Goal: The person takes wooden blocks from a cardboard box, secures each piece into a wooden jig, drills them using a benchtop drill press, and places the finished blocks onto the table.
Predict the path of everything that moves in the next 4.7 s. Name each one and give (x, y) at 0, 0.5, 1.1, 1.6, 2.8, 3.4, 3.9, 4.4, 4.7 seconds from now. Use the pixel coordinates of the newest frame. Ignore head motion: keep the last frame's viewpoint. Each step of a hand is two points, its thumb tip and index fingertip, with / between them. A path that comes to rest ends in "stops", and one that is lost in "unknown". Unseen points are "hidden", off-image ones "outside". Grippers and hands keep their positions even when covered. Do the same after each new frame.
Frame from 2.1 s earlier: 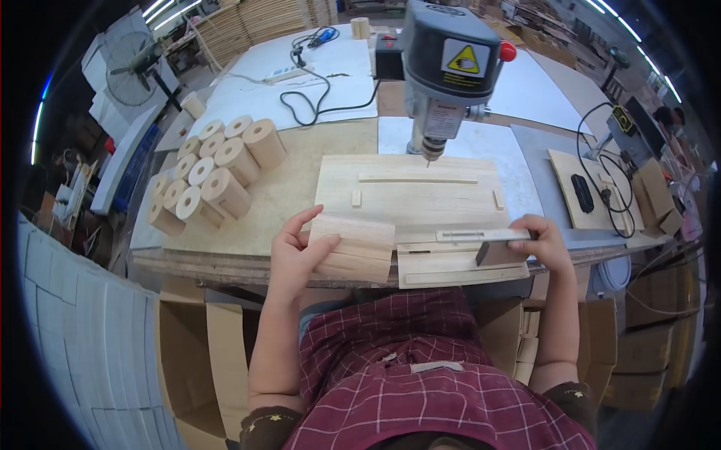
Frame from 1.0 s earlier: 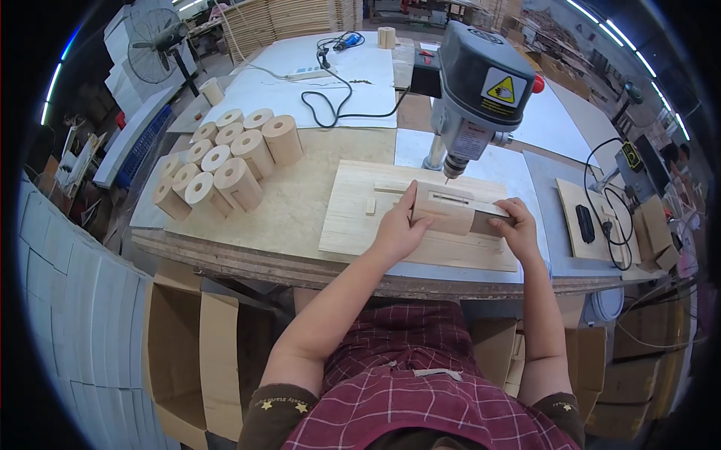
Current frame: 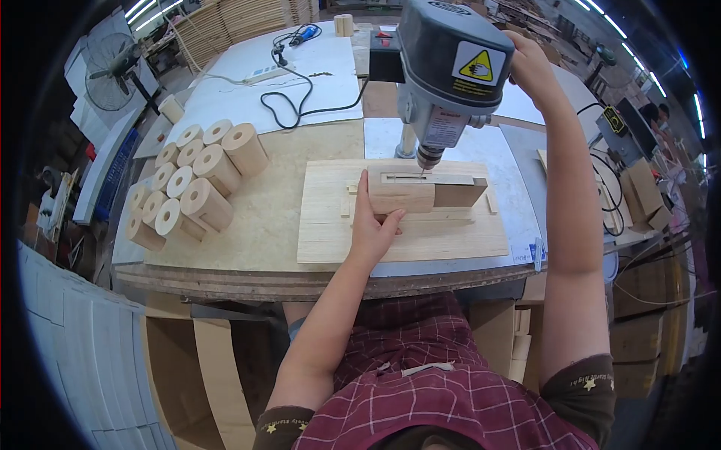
slotted wooden cylinder block: (401, 191) (402, 191) (402, 194) (407, 190) (426, 191) (426, 190) (426, 202) (336, 278) (360, 292)
wooden jig with slotted guide arm: (440, 199) (440, 199) (441, 200) (446, 198) (462, 199) (464, 198) (463, 208) (451, 277) (439, 295)
drill press feed lever with red knob: (514, 49) (521, 135) (490, 176) (529, 75) (495, 190) (506, 44) (513, 56) stops
left hand: (401, 212)/(364, 171) (401, 212)/(364, 172) (402, 213)/(363, 172) (404, 211)/(367, 172) (426, 211)/(389, 172) (424, 212)/(391, 174) (405, 223)/(383, 168) (314, 264)/(296, 241) (338, 274)/(324, 257)
right hand: (490, 36)/(485, 48) (517, 130)/(515, 135) (484, 177)/(482, 165) (518, 61)/(519, 76) (480, 184)/(484, 178) (495, 35)/(498, 46) (473, 202)/(476, 186) (493, 274)/(496, 255) (472, 291)/(475, 272)

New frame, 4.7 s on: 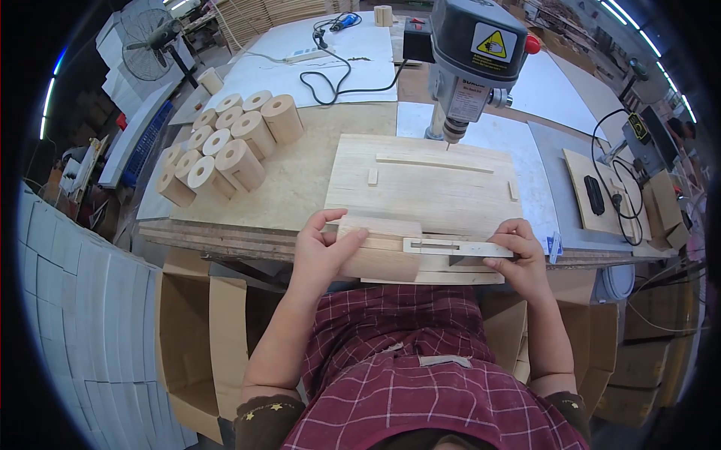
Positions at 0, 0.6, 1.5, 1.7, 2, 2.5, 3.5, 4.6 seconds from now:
slotted wooden cylinder block: (379, 247) (445, 196) (427, 164) (427, 164) (428, 165) (427, 165) (446, 167) (452, 168)
wooden jig with slotted guide arm: (454, 263) (483, 210) (463, 177) (462, 177) (463, 177) (462, 177) (481, 178) (484, 179)
drill press feed lever with red knob: (532, 45) (532, 45) (532, 45) (532, 45) (532, 37) (539, 115) (540, 60) (512, 160)
left hand: (359, 226)/(348, 212) (437, 206)/(413, 165) (420, 181)/(392, 145) (421, 181)/(392, 146) (421, 182)/(393, 145) (421, 182)/(393, 145) (438, 184)/(411, 147) (445, 185)/(416, 147)
right hand: (486, 263)/(490, 244) (494, 210)/(498, 193) (482, 168)/(484, 144) (522, 107)/(527, 88) (523, 28)/(519, 31) (532, 109)/(536, 123) (532, 46)/(534, 65) (506, 156)/(504, 157)

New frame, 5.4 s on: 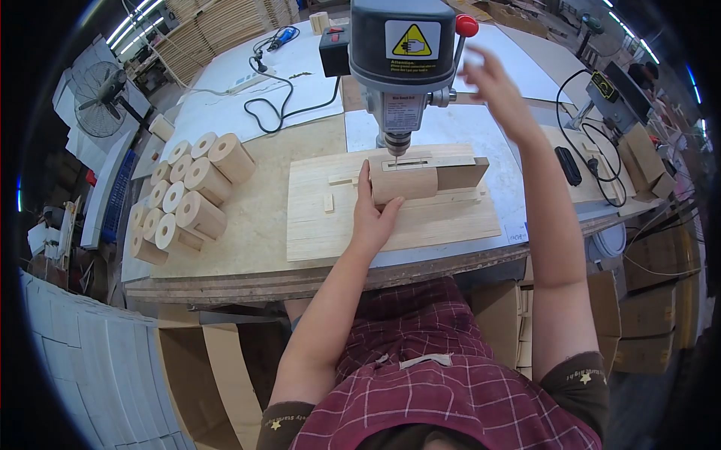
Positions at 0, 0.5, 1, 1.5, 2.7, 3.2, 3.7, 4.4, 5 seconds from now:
slotted wooden cylinder block: (403, 178) (388, 211) (292, 253) (249, 231) (230, 180) stops
wooden jig with slotted guide arm: (444, 181) (435, 205) (429, 223) (429, 222) (436, 209) (437, 209) (437, 209) (447, 214) (445, 218)
left hand: (401, 201)/(364, 163) (373, 236)/(336, 181) (252, 256)/(271, 248) (213, 231)/(220, 224) (227, 223)/(172, 235) (214, 217)/(166, 237) (205, 232)/(170, 250) (114, 217)/(113, 217) (139, 215)/(130, 218)
right hand: (461, 69)/(459, 63) (457, 191)/(457, 178) (465, 222)/(464, 204) (471, 218)/(480, 189) (487, 215)/(494, 197) (487, 216)/(496, 199) (488, 215)/(496, 197) (495, 219)/(500, 199) (496, 222)/(502, 204)

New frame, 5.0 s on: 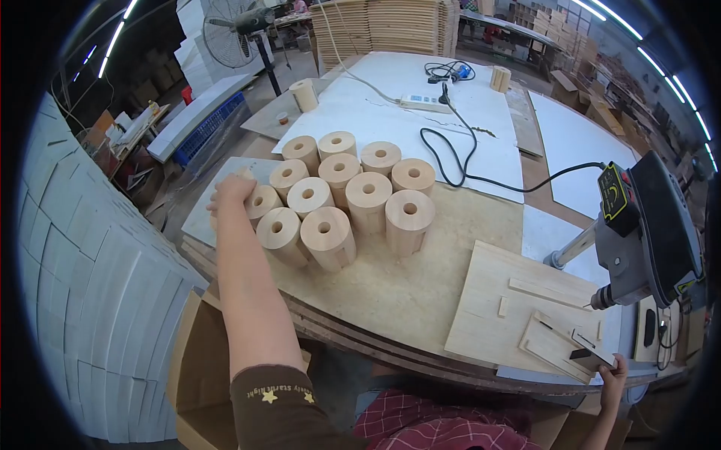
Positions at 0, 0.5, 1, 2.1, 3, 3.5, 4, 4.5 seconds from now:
wooden jig with slotted guide arm: (564, 348) (565, 348) (567, 351) hidden (585, 349) stops
slotted wooden cylinder block: hidden hidden hidden hidden outside outside (592, 439) outside
left hand: (250, 183)/(234, 178) (269, 168)/(264, 164) (213, 196)/(216, 196) (473, 388)/(475, 374) (499, 368)/(499, 351) (492, 371)/(493, 355) (579, 443)/(592, 432) outside/(560, 432)
right hand: (601, 369)/(610, 356) (601, 371)/(610, 357) (599, 368)/(608, 356) (606, 415)/(609, 411) outside outside outside/(603, 441) outside/(548, 409)

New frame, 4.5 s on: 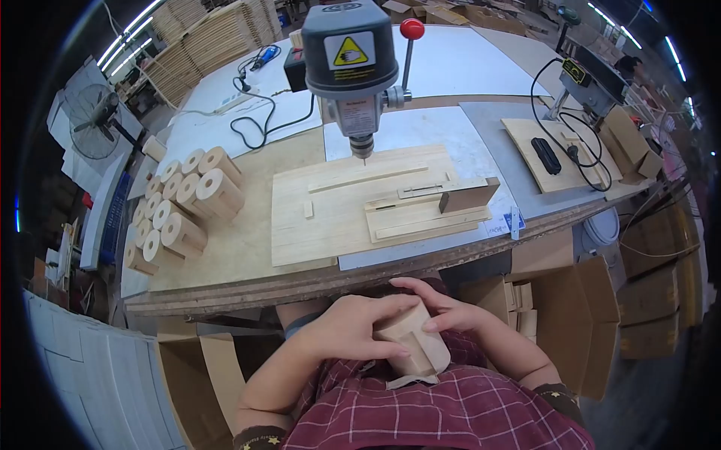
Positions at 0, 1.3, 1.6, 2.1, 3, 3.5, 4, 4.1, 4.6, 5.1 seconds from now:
wooden jig with slotted guide arm: (435, 209) (418, 266) (419, 266) (423, 244) (398, 185) stops
drill press feed lever with red knob: (412, 29) (412, 29) (412, 29) (412, 29) (412, 29) (412, 29) (424, 37) (435, 78) (424, 157) (433, 91)
slotted wooden cylinder block: (412, 339) (338, 279) (347, 277) (365, 251) (351, 184) stops
left hand: (403, 348)/(414, 298) (319, 299)/(296, 249) (331, 301)/(305, 249) (356, 281)/(322, 224) (352, 204)/(316, 175) stops
right hand: (424, 331)/(396, 279) (465, 248)/(466, 234) (465, 252)/(468, 238) (436, 239)/(439, 224) (409, 180)/(411, 160) (432, 30)/(432, 25) (409, 34)/(422, 46) (418, 65)/(430, 76) (415, 155)/(412, 151) (420, 83)/(430, 98)

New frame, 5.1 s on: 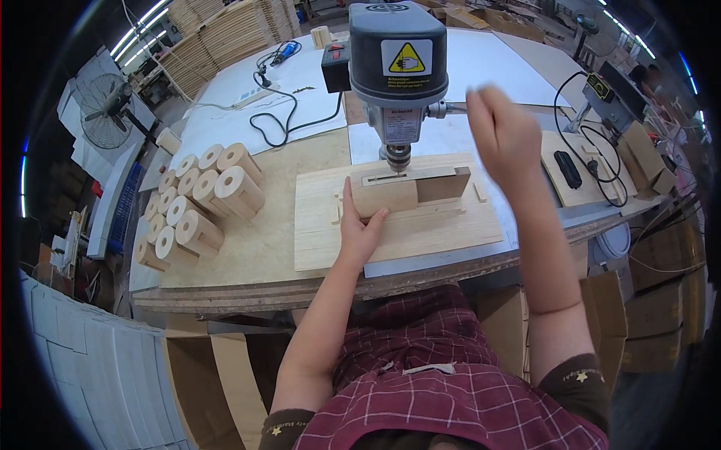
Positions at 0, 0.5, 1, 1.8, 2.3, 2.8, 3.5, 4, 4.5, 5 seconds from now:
wooden jig with slotted guide arm: (424, 193) (445, 189) (443, 190) (445, 190) (445, 200) (418, 269) (432, 285) (437, 216) (421, 194) (421, 193)
drill press feed lever with red knob: (483, 108) (482, 83) (462, 174) (455, 33) (459, 38) stops
slotted wooden cylinder block: (384, 192) (406, 189) (406, 189) (406, 189) (405, 196) (313, 267) (374, 283) (393, 214) (380, 191) (382, 192)
left hand: (384, 213)/(348, 180) (406, 210)/(369, 177) (407, 208)/(368, 174) (406, 210)/(368, 177) (389, 222)/(360, 175) (291, 257)/(278, 240) (323, 268)/(332, 257) (382, 224)/(355, 192) (381, 213)/(348, 183) (384, 212)/(345, 181)
right hand: (470, 99)/(477, 114) (471, 73)/(474, 91) (451, 170)/(450, 164) (438, 30)/(444, 33) (455, 193)/(457, 177) (463, 258)/(462, 239) (458, 275)/(458, 255) (449, 209)/(450, 192) (434, 185)/(436, 169) (465, 109)/(464, 89)

